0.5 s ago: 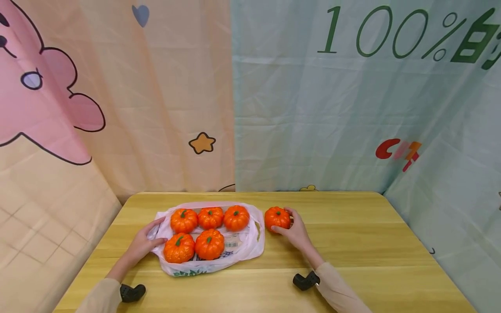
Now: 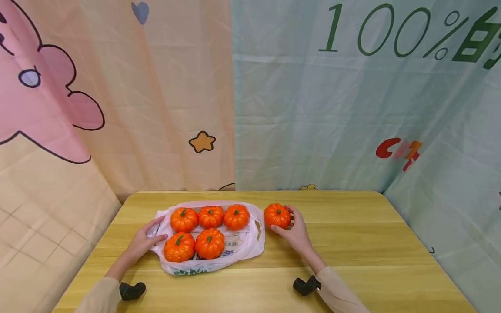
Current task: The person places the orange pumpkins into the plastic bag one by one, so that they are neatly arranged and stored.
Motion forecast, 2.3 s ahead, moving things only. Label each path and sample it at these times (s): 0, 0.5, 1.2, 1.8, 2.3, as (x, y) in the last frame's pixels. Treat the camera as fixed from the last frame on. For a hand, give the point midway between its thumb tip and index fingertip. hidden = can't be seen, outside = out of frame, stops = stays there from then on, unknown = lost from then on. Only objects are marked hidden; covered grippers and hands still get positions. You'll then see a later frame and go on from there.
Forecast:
small orange pumpkin: (277, 217) (267, 221) (244, 232) (240, 240) (239, 242)
right hand: (277, 216) (267, 221) (243, 234) (238, 242) (236, 244)

